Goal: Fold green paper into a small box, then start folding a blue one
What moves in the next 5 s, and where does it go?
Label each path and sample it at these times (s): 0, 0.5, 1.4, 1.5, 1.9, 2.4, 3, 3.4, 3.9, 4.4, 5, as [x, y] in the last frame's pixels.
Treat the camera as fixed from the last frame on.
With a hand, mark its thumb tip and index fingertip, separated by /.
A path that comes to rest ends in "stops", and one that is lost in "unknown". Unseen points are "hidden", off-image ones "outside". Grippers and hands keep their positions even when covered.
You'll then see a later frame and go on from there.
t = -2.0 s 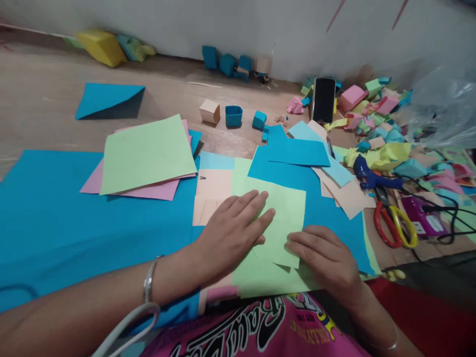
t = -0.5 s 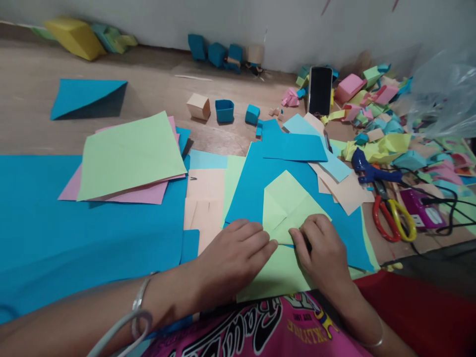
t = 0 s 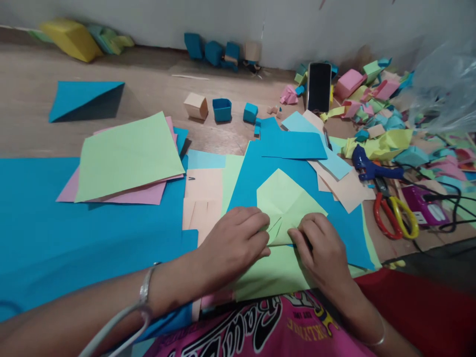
light green origami paper: [284, 211] [279, 211] [279, 211] [279, 211] [280, 210] [280, 209] [282, 211] [282, 211] [283, 211] [285, 211] [269, 201]
left hand: [270, 247]/[261, 244] [274, 248]/[258, 250] [270, 257]/[272, 249] [270, 258]/[275, 250] [267, 263]/[270, 254] [268, 261]/[272, 251] [272, 260]/[282, 246] [268, 266]/[285, 234] [269, 268]/[289, 236] [272, 279]/[290, 240] [266, 249]/[263, 225]
right hand: [293, 230]/[299, 240] [288, 231]/[295, 244] [286, 229]/[296, 243] [286, 229]/[296, 243] [286, 229]/[293, 234] [321, 230]/[316, 230] [310, 256]/[298, 241] [287, 260]/[278, 248] [281, 262]/[270, 249] [295, 258]/[280, 250] [306, 242]/[290, 230]

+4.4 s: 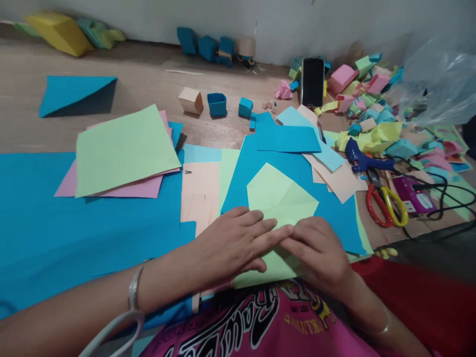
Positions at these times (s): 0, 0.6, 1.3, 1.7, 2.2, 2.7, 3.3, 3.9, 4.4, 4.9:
light green origami paper: [280, 201] [265, 193] [264, 197] [267, 196] [277, 201] stops
left hand: [268, 266]/[285, 228] [263, 239]/[259, 216] [266, 237]/[258, 221] [257, 228]/[256, 229] [260, 234]/[256, 236] [261, 240]/[257, 240] [260, 237]/[271, 232] [260, 237]/[268, 234] [267, 240]/[277, 226] [265, 248]/[274, 231]
right hand: [290, 245]/[275, 238] [301, 230]/[285, 219] [293, 231]/[283, 214] [295, 232]/[284, 226] [287, 236]/[285, 233] [281, 215]/[289, 222] [281, 213]/[289, 221] [279, 212]/[291, 217] stops

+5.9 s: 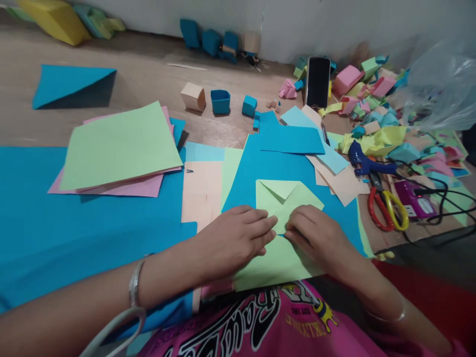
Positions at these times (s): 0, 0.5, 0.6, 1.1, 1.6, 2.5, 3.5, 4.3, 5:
light green origami paper: [284, 205] [283, 206] [285, 206] [284, 207] [284, 207] [274, 208] stops
left hand: [268, 250]/[277, 235] [270, 261]/[278, 235] [271, 265]/[283, 235] [268, 256]/[272, 239] [266, 246]/[260, 243] [262, 227]/[263, 206] [254, 234]/[269, 223] [261, 260]/[271, 233] [260, 259]/[271, 232]
right hand: [289, 229]/[293, 237] [304, 229]/[315, 235] [303, 229]/[314, 235] [302, 228]/[314, 235] [314, 220]/[317, 225] [295, 238]/[284, 234] [282, 212]/[281, 216] [280, 212]/[283, 216] [289, 221]/[292, 231]

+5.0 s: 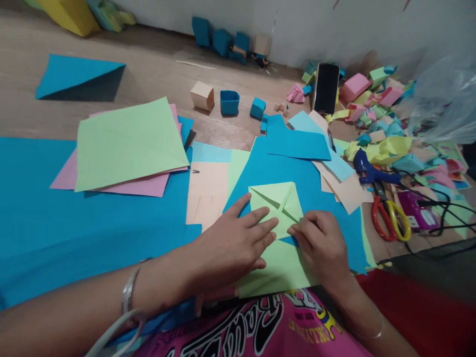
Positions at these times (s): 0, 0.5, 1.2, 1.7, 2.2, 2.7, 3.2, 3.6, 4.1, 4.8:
light green origami paper: [277, 210] [278, 210] [276, 210] [276, 211] [277, 210] [279, 211] [276, 210] [275, 211] [281, 215] [278, 222]
left hand: [265, 265]/[276, 237] [264, 264]/[277, 238] [266, 262]/[287, 221] [264, 261]/[290, 210] [263, 261]/[289, 211] [265, 265]/[281, 239] [266, 251]/[281, 237] [263, 242]/[272, 233] [263, 237]/[262, 239] [265, 222]/[259, 224]
right hand: [295, 227]/[299, 238] [301, 231]/[304, 244] [287, 231]/[289, 245] [270, 233]/[265, 234] [269, 236]/[270, 241] [307, 236]/[307, 240] [291, 238]/[287, 222] [286, 238]/[284, 222] [296, 239]/[290, 236] [295, 227]/[292, 225]

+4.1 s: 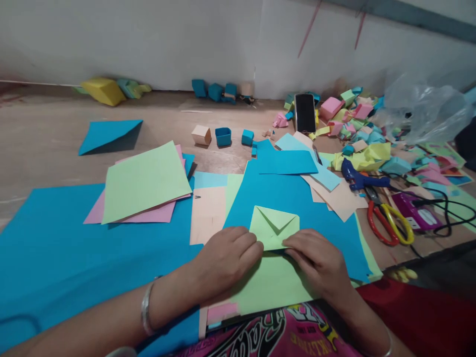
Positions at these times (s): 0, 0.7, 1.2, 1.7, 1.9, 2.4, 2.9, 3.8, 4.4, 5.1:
light green origami paper: [274, 228] [272, 235] [274, 237] [274, 236] [274, 237] [275, 240] [273, 247] [250, 235] [258, 239] [254, 236]
left hand: [258, 251]/[258, 253] [259, 236]/[256, 239] [261, 237]/[257, 229] [259, 238]/[256, 235] [257, 241]/[254, 234] [260, 245]/[268, 217] [254, 234]/[255, 240] [260, 242]/[260, 231] [259, 241]/[254, 252] [244, 218]/[252, 225]
right hand: [290, 250]/[284, 247] [288, 238]/[286, 237] [292, 240]/[288, 236] [291, 240]/[288, 236] [290, 238]/[289, 229] [290, 235]/[286, 219] [291, 245]/[290, 247] [251, 249]/[256, 260] [250, 253]/[260, 265] [259, 246]/[260, 249]

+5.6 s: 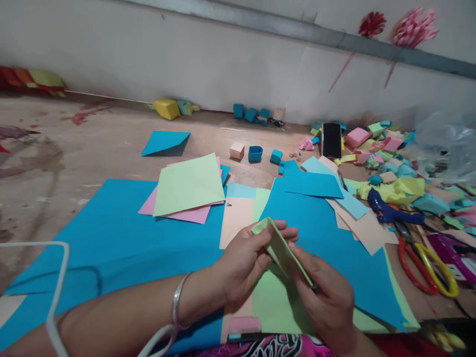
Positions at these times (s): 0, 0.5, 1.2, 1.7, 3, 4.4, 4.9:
light green origami paper: [283, 253] [278, 247] [273, 248] [277, 242] [304, 248] [300, 261] [295, 255]
left hand: [278, 225]/[283, 226] [271, 215]/[286, 218] [273, 219]/[278, 216] [263, 216]/[272, 214] [283, 250]/[293, 246] [301, 275]/[301, 290] [301, 267]/[294, 283]
right hand: [297, 270]/[289, 247] [302, 273]/[282, 248] [289, 258]/[273, 269] [291, 251]/[280, 254] [325, 257]/[319, 250] [305, 271]/[302, 269] [305, 261]/[307, 251]

